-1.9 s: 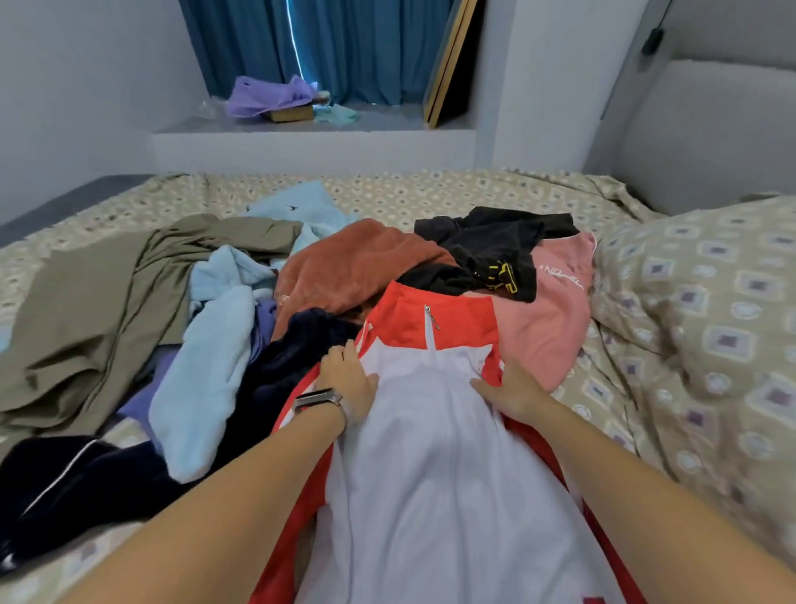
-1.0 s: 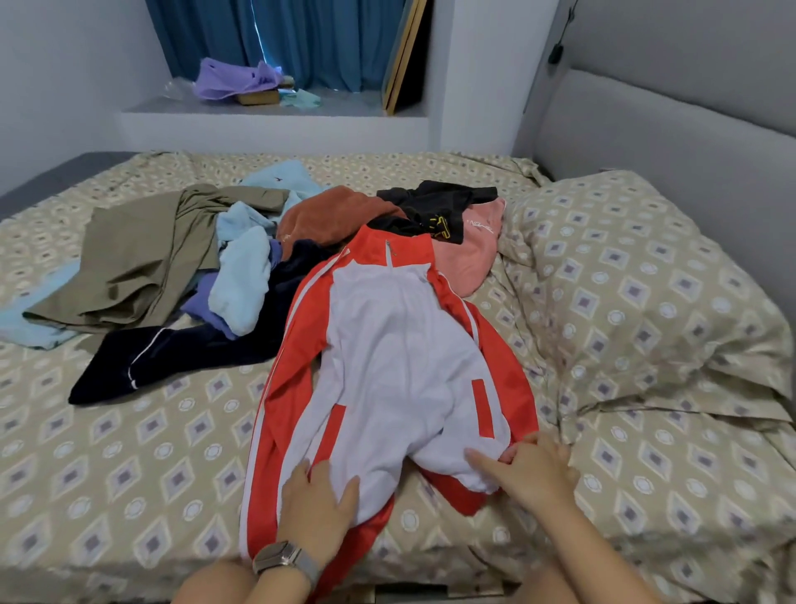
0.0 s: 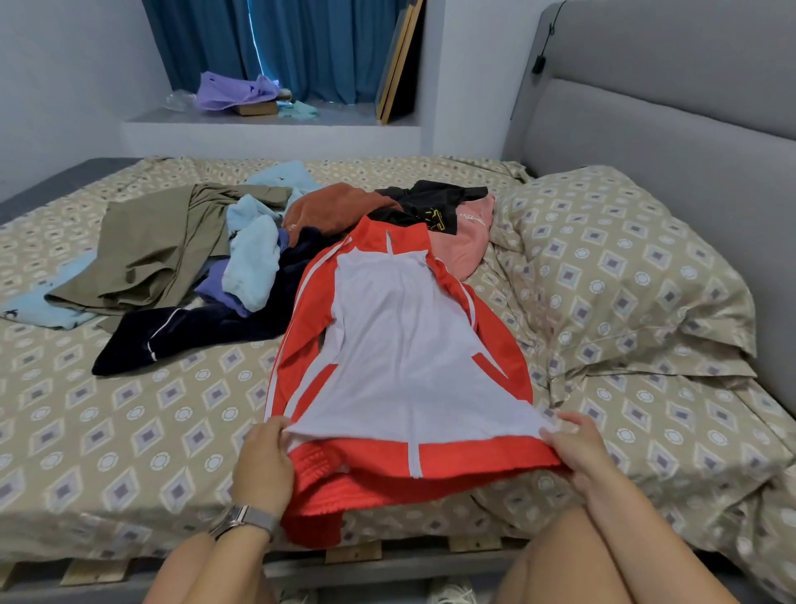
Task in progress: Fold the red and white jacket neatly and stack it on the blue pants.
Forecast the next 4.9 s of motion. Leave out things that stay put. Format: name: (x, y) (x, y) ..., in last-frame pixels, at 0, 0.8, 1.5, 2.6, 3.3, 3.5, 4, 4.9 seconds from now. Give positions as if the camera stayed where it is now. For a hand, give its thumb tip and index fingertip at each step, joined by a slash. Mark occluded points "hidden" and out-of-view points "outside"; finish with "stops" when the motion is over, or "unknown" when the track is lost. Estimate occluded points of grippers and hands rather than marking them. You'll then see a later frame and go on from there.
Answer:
left hand: (280, 437)/(292, 433) (410, 445)/(424, 435) (443, 395)/(448, 407) (465, 383)/(463, 380) (468, 397)/(458, 407) (463, 371)/(436, 369) (451, 298)/(440, 296) (422, 272)/(430, 279)
right hand: (540, 437)/(553, 421) (523, 372)/(522, 387) (424, 425)/(425, 415) (477, 372)/(469, 384) (490, 386)/(491, 389) (485, 354)/(483, 355) (465, 301)/(463, 295) (477, 311)/(482, 300)

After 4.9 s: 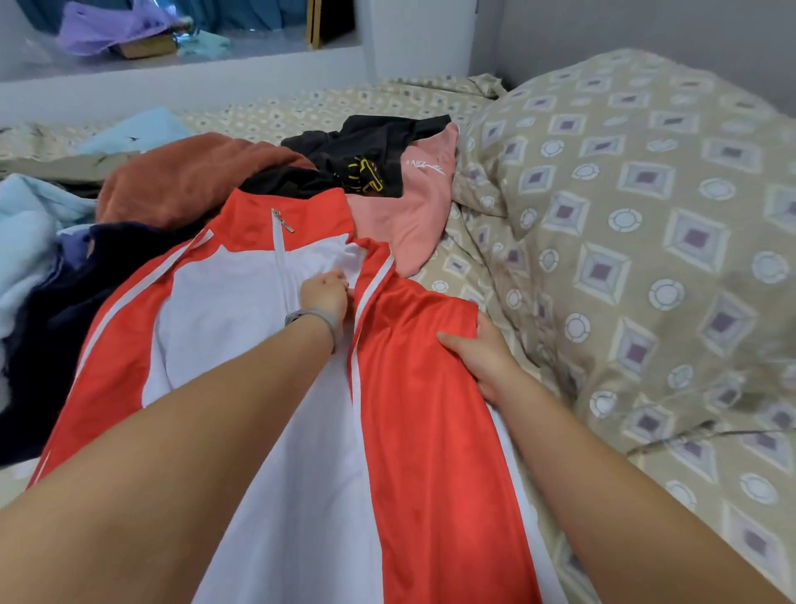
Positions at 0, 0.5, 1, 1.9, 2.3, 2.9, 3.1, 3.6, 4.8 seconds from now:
red and white jacket: (305, 423) (311, 417) (305, 421) (291, 495) (287, 514) (235, 544) outside (247, 554) (242, 516)
left hand: (337, 276)/(351, 286) (363, 232)/(353, 239) (376, 284)/(354, 275) outside outside outside outside outside (10, 394)/outside
right hand: (436, 334)/(444, 311) (435, 337)/(451, 307) (431, 336)/(454, 310) outside outside outside outside (161, 552)/(127, 574) outside

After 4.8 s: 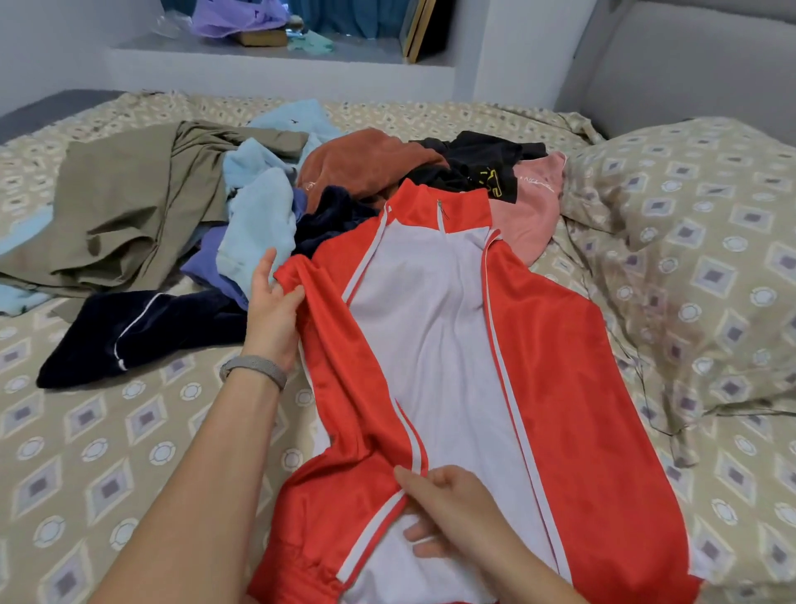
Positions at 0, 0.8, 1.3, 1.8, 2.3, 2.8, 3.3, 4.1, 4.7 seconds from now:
red and white jacket: (454, 392) (462, 412) (450, 393) (445, 353) (453, 378) (461, 406) (459, 397) (442, 349) (454, 353)
left hand: (304, 287)/(277, 254) (369, 425)/(360, 420) (331, 350)/(335, 349) (331, 309)/(317, 285) (326, 318)/(316, 314) (327, 454)/(315, 457) (363, 364)/(353, 339) (394, 241)/(393, 230) (366, 270)/(389, 267)
right hand: (393, 475)/(409, 496) (412, 503)/(404, 476) (397, 347)/(405, 333) (385, 233)/(385, 235) (390, 324)/(404, 334) (396, 540)/(398, 527) (494, 372)/(498, 371) (487, 244)/(491, 242) (515, 278)/(523, 265)

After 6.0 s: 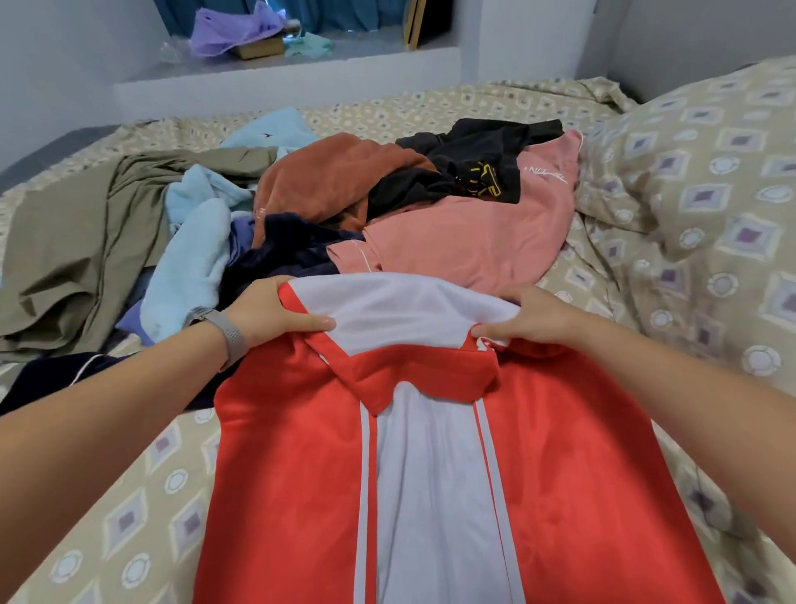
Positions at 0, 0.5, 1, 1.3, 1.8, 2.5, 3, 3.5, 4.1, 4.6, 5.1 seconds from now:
red and white jacket: (429, 461) (430, 461) (424, 474) (436, 550) outside (436, 565) (440, 564) (427, 546) (428, 577) stops
left hand: (342, 329)/(321, 297) (331, 295)/(313, 284) (291, 340)/(267, 337) outside outside (258, 462)/(219, 462) (262, 397)/(258, 416) (223, 424)/(215, 446) outside outside outside
right hand: (473, 330)/(491, 326) (509, 264)/(501, 245) (550, 283)/(546, 265) outside outside (652, 516)/(686, 507) (614, 387)/(628, 425) (641, 409)/(686, 407) outside (750, 599)/outside outside

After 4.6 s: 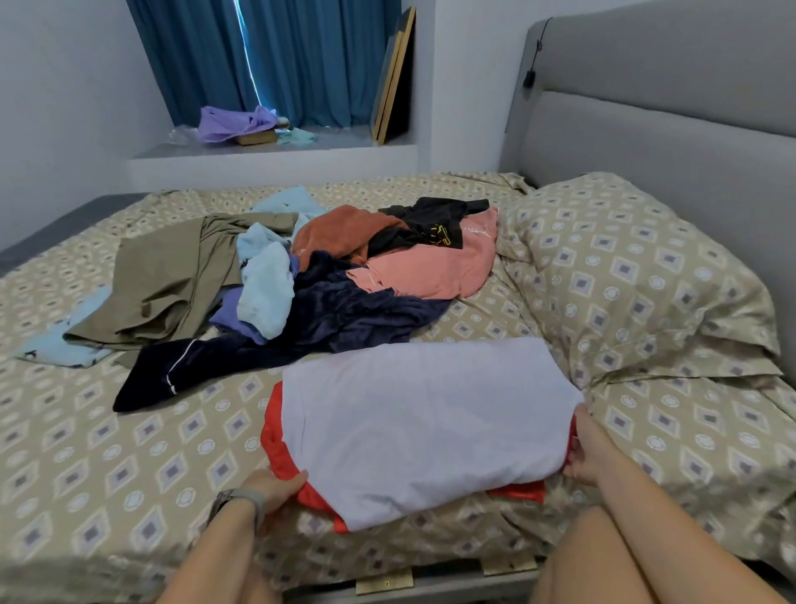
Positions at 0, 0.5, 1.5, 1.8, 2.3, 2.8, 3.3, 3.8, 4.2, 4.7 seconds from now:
red and white jacket: (423, 427) (423, 424) (414, 426) (413, 425) (398, 422) (340, 394) (326, 423) stops
left hand: (308, 472)/(292, 492) (290, 453)/(280, 477) (455, 493)/(455, 440) (455, 506)/(457, 450) (414, 416)/(418, 414) (285, 390)/(304, 396) (301, 417)/(253, 417) (303, 440)/(296, 432) (280, 433)/(291, 436) (316, 418)/(256, 423)
right hand: (562, 399)/(548, 420) (565, 414)/(572, 441) (517, 419)/(541, 424) (494, 398)/(498, 405) (470, 398)/(482, 374) (336, 404)/(329, 351) (340, 400)/(326, 387) (364, 403)/(355, 389) (357, 427)/(344, 399) (332, 449)/(321, 413)

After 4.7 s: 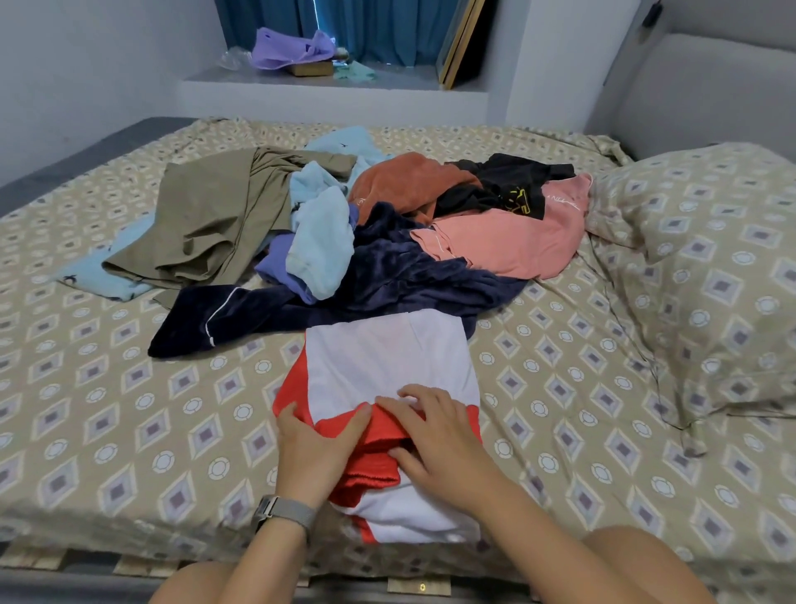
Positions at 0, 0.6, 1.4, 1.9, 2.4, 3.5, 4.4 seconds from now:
red and white jacket: (388, 421) (385, 418) (381, 420) (382, 423) (392, 422) (6, 332) outside
left hand: (375, 409)/(301, 399) (353, 422)/(362, 427) (313, 405)/(294, 402) (385, 437)/(327, 403) (368, 395)/(308, 390) outside outside
right hand: (391, 450)/(379, 402) (354, 417)/(343, 388) (443, 443)/(432, 398) (449, 402)/(451, 410) (421, 392)/(431, 384) (35, 301)/(123, 264) outside

